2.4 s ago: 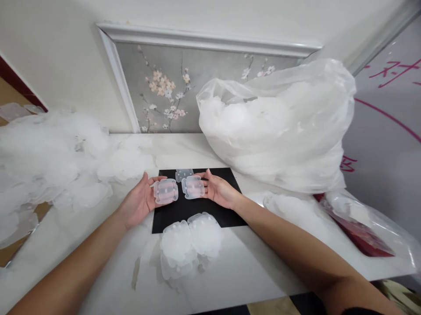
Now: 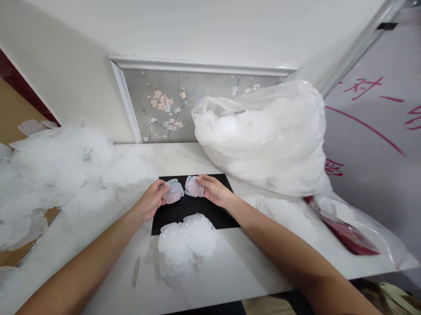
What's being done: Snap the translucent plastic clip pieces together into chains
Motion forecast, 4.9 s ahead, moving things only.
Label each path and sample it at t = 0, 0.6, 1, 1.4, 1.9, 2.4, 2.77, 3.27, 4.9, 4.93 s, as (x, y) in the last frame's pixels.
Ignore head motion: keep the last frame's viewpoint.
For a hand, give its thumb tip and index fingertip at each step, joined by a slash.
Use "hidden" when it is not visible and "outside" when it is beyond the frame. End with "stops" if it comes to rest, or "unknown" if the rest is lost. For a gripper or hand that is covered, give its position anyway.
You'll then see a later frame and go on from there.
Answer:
left hand: (172, 184)/(168, 187) (165, 184)/(169, 181) (160, 179)/(167, 183) (161, 179)/(169, 178) (171, 202)/(174, 181) (165, 184)/(172, 185) (162, 183)/(173, 186) (168, 186)/(172, 189) (153, 178)/(165, 177) (154, 178)/(165, 179)
right hand: (195, 177)/(198, 179) (203, 170)/(190, 179) (204, 172)/(190, 177) (197, 195)/(195, 179) (197, 197)/(187, 193) (199, 176)/(193, 177) (201, 172)/(192, 178) (198, 177)/(194, 180) (218, 111)/(222, 104) (227, 106)/(231, 100)

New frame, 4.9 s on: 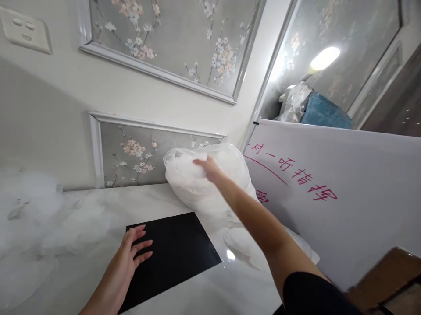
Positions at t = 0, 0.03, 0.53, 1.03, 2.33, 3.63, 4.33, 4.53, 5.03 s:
handful of translucent clip pieces: hidden hidden hidden hidden (149, 240) (163, 232) stops
translucent plastic clip piece: hidden hidden hidden hidden hidden (173, 256) (178, 257) (174, 252) (182, 247)
translucent plastic clip piece: hidden hidden hidden hidden hidden (152, 242) (156, 274) (157, 275) (155, 260)
left hand: (133, 227)/(143, 226) (134, 228)/(144, 227) (145, 234)/(149, 241) (152, 244)/(153, 246) (135, 251)/(141, 242) (145, 253)/(145, 260) (150, 301)/(158, 260) (155, 295)/(157, 282) (155, 244)/(150, 249)
right hand: (191, 162)/(192, 158) (196, 159)/(198, 155) (217, 166)/(227, 154) unknown

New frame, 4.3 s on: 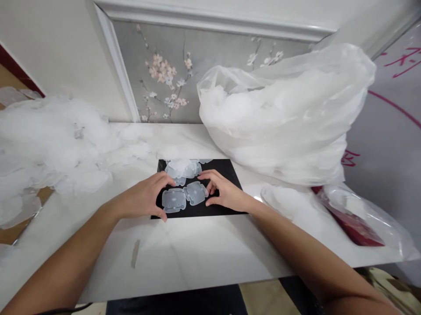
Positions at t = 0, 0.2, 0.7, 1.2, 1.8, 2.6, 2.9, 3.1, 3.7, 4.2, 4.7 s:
translucent plastic clip piece: (195, 192) (192, 188) (201, 186) (201, 188) (203, 202) (203, 217) stops
translucent plastic clip piece: (174, 200) (175, 200) (172, 190) (173, 191) (176, 195) (186, 202) (185, 211) (182, 215) (185, 206) (184, 215) (184, 219)
left hand: (168, 217)/(176, 191) (173, 213)/(175, 205) (173, 178)/(168, 181) (166, 169)/(176, 177) (176, 182)/(180, 182) (180, 186)/(181, 181) (154, 168)/(158, 169) (127, 157)/(133, 157) (182, 192)/(173, 209) (144, 164)/(151, 160) (178, 169)/(178, 171)
right hand: (205, 203)/(197, 181) (203, 193)/(201, 192) (207, 171)/(204, 177) (210, 167)/(202, 178) (200, 192)/(201, 192) (192, 194)/(193, 188) (190, 206)/(191, 199) (184, 215)/(186, 206) (192, 198)/(193, 193) (192, 213)/(186, 204) (191, 178)/(186, 173)

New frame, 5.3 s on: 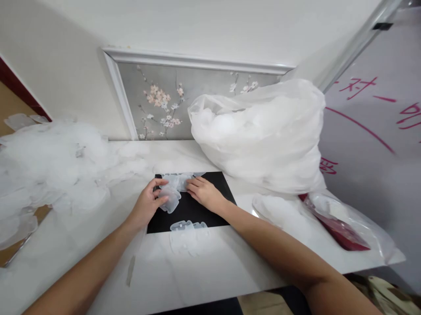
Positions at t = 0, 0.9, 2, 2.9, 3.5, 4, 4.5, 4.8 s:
translucent plastic clip piece: (169, 199) (169, 185) (174, 199) (173, 200) (173, 198) (169, 199) (176, 227) (179, 239)
translucent plastic clip piece: (185, 183) (197, 189) (194, 191) (193, 190) (194, 190) (194, 191) (206, 233) (203, 238)
left hand: (172, 196)/(167, 185) (166, 187)/(165, 189) (169, 190)/(169, 192) (166, 196)/(170, 189) (169, 195)/(166, 199) (161, 184)/(170, 189) (178, 218)/(185, 210) (182, 234)/(185, 227)
right hand: (188, 193)/(186, 192) (197, 184)/(200, 182) (204, 173)/(198, 182) (202, 187)/(198, 180) (195, 188)/(194, 190) (200, 176)/(195, 184) (197, 220)/(197, 216) (194, 193)/(194, 194)

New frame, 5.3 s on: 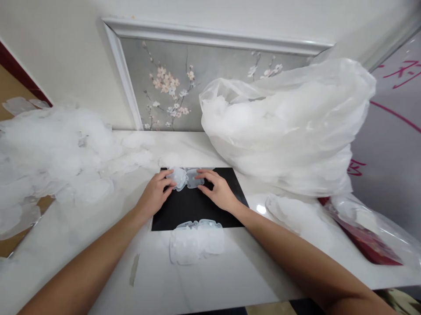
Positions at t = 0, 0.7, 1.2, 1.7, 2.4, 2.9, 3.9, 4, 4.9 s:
translucent plastic clip piece: (176, 178) (171, 188) (172, 188) (176, 188) (174, 194) (185, 242) stops
translucent plastic clip piece: (195, 179) (204, 189) (203, 190) (195, 191) (202, 190) (212, 238) stops
translucent plastic clip piece: hidden hidden hidden (179, 179) (179, 179) (179, 179) (174, 184) (175, 184) (176, 194)
translucent plastic clip piece: hidden hidden hidden hidden hidden (193, 169) (196, 175) (198, 175) (204, 189)
left hand: (175, 185)/(178, 187) (165, 198)/(176, 175) (163, 202)/(176, 172) (173, 193)/(175, 189) (165, 178)/(174, 181) (190, 237)/(194, 225) (172, 187)/(170, 178) (173, 188)/(173, 182) (175, 186)/(177, 181)
right hand: (199, 186)/(195, 180) (211, 182)/(208, 179) (210, 188)/(203, 179) (205, 190)/(204, 192) (208, 174)/(205, 180) (204, 225)/(201, 219) (203, 182)/(197, 182) (203, 181)/(200, 185) (206, 176)/(206, 176)

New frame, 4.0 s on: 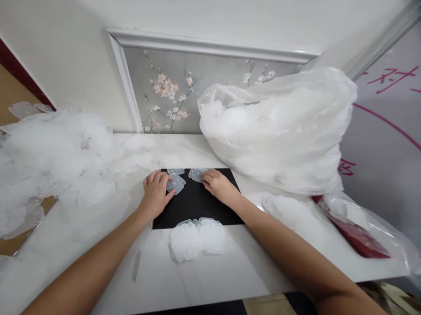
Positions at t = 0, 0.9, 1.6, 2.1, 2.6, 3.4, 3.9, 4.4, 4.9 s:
translucent plastic clip piece: (175, 184) (177, 193) (179, 193) (178, 195) (177, 197) (173, 193) (185, 238) stops
translucent plastic clip piece: (197, 175) (203, 188) (203, 187) (201, 190) (200, 191) (200, 191) (212, 234) stops
translucent plastic clip piece: (176, 170) (176, 170) (176, 170) (176, 170) (176, 170) (176, 170) (176, 170) (170, 166) (180, 194)
translucent plastic clip piece: hidden (206, 168) (206, 168) (206, 168) (206, 168) (206, 168) (206, 168) (214, 166) (202, 183)
left hand: (173, 188)/(173, 182) (176, 185)/(177, 181) (171, 198)/(178, 175) (167, 205)/(179, 177) (172, 207)/(183, 183) (166, 180)/(176, 181) (187, 209)/(190, 207) (176, 177)/(180, 174) (176, 203)/(180, 179)
right hand: (203, 181)/(200, 185) (205, 176)/(205, 176) (211, 180)/(205, 173) (216, 199)/(202, 180) (208, 199)/(198, 186) (205, 180)/(203, 183) (203, 188)/(201, 188) (206, 175)/(201, 172) (204, 204)/(204, 182)

